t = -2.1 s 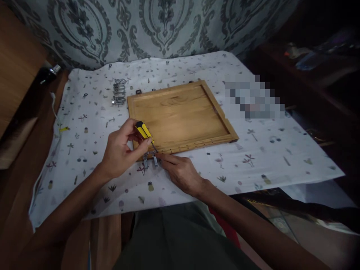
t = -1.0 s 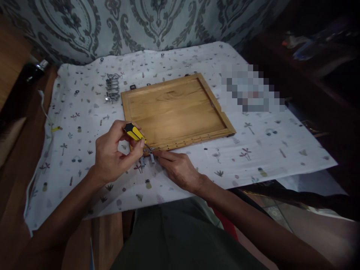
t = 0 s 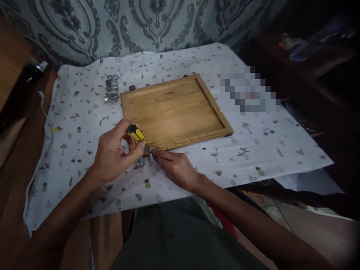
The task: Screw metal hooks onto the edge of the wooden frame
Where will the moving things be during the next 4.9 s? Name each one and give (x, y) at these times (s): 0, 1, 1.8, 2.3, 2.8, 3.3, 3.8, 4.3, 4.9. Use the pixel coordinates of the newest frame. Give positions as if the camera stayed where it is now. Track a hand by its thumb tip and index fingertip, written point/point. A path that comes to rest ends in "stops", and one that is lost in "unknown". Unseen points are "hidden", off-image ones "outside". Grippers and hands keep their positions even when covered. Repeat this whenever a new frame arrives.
left hand: (141, 140)/(140, 135) (147, 137)/(142, 132) (145, 135)/(138, 123) (144, 135)/(140, 130) (145, 139)/(136, 135) (144, 140)/(134, 136) (146, 139)/(139, 136) (147, 136)/(140, 131) (151, 134)/(143, 125)
right hand: (165, 162)/(154, 165) (164, 161)/(153, 164) (163, 159)/(151, 163) (162, 159)/(152, 163) (162, 158)/(151, 161) (161, 158)/(152, 162) (161, 158)/(149, 160) stops

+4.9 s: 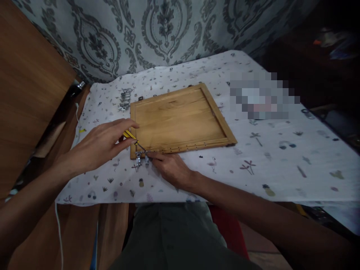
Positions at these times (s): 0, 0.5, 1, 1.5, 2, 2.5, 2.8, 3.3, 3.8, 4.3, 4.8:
yellow and black screwdriver: (131, 137) (129, 138) (130, 140) (130, 139) (129, 139) (119, 141) (99, 138) (106, 153) stops
small metal screw: hidden hidden hidden hidden hidden hidden hidden hidden (117, 124) (123, 129) (147, 151)
left hand: (137, 136)/(137, 129) (136, 137)/(135, 130) (134, 137)/(134, 133) (133, 139)/(137, 133) (133, 140)/(137, 132) (121, 140)/(123, 135) (100, 138)/(100, 138) (109, 139)/(110, 139) (115, 126)/(116, 127) (122, 130)/(121, 132) (142, 150)/(141, 154)
right hand: (158, 161)/(147, 162) (158, 161)/(150, 163) (159, 161)/(150, 164) (159, 162)/(149, 163) (159, 161)/(149, 163) (161, 162)/(151, 165) (163, 161)/(153, 166) stops

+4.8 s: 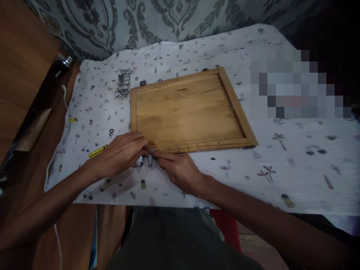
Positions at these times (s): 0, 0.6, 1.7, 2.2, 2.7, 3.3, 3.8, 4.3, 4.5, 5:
yellow and black screwdriver: (100, 151) (100, 151) hidden (102, 150) (90, 148) (114, 156) (120, 152) (126, 152) (131, 153) (128, 157)
left hand: (144, 149)/(143, 153) (146, 152)/(146, 155) (131, 142)/(131, 144) (89, 163)/(87, 155) (80, 154)/(78, 155) (96, 153)/(96, 146) (105, 150)/(105, 142) (114, 150)/(123, 144) (121, 150)/(130, 144) (127, 140)/(134, 136)

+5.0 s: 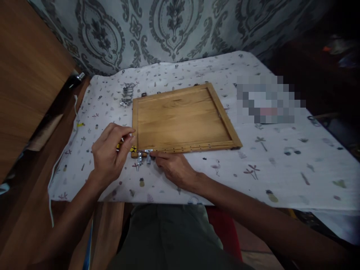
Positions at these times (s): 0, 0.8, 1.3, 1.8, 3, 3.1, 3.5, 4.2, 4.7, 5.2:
yellow and black screwdriver: (131, 149) (133, 136) (133, 136) (134, 133) (131, 136) (131, 136) (131, 136) (134, 137) (132, 140) (134, 141)
left hand: (131, 135)/(136, 133) (137, 135)/(131, 122) (137, 133)/(137, 127) (137, 130)/(137, 122) (128, 136)/(131, 120) (127, 138)/(132, 123) (133, 138)/(137, 124) (134, 137)/(139, 125) (132, 138)/(139, 127) (136, 140)/(140, 129)

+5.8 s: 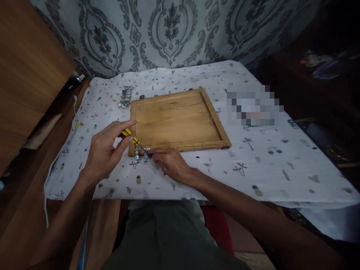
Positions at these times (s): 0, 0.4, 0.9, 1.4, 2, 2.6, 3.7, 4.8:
left hand: (133, 135)/(138, 124) (127, 133)/(130, 121) (131, 135)/(134, 125) (133, 137)/(141, 127) (131, 134)/(136, 124) (127, 136)/(132, 127) (131, 138)/(139, 129) (131, 135)/(135, 132)

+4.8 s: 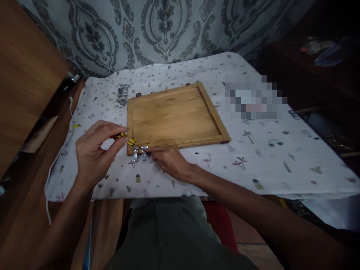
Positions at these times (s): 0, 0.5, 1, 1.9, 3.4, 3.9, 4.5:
yellow and black screwdriver: (128, 140) (121, 137) (129, 139) (131, 138) (125, 139) (126, 140) (128, 140)
left hand: (126, 134)/(129, 131) (115, 131)/(120, 127) (123, 133)/(129, 131) (126, 133)/(131, 130) (120, 136)/(121, 131) (122, 137)/(122, 132) (123, 137)/(125, 133)

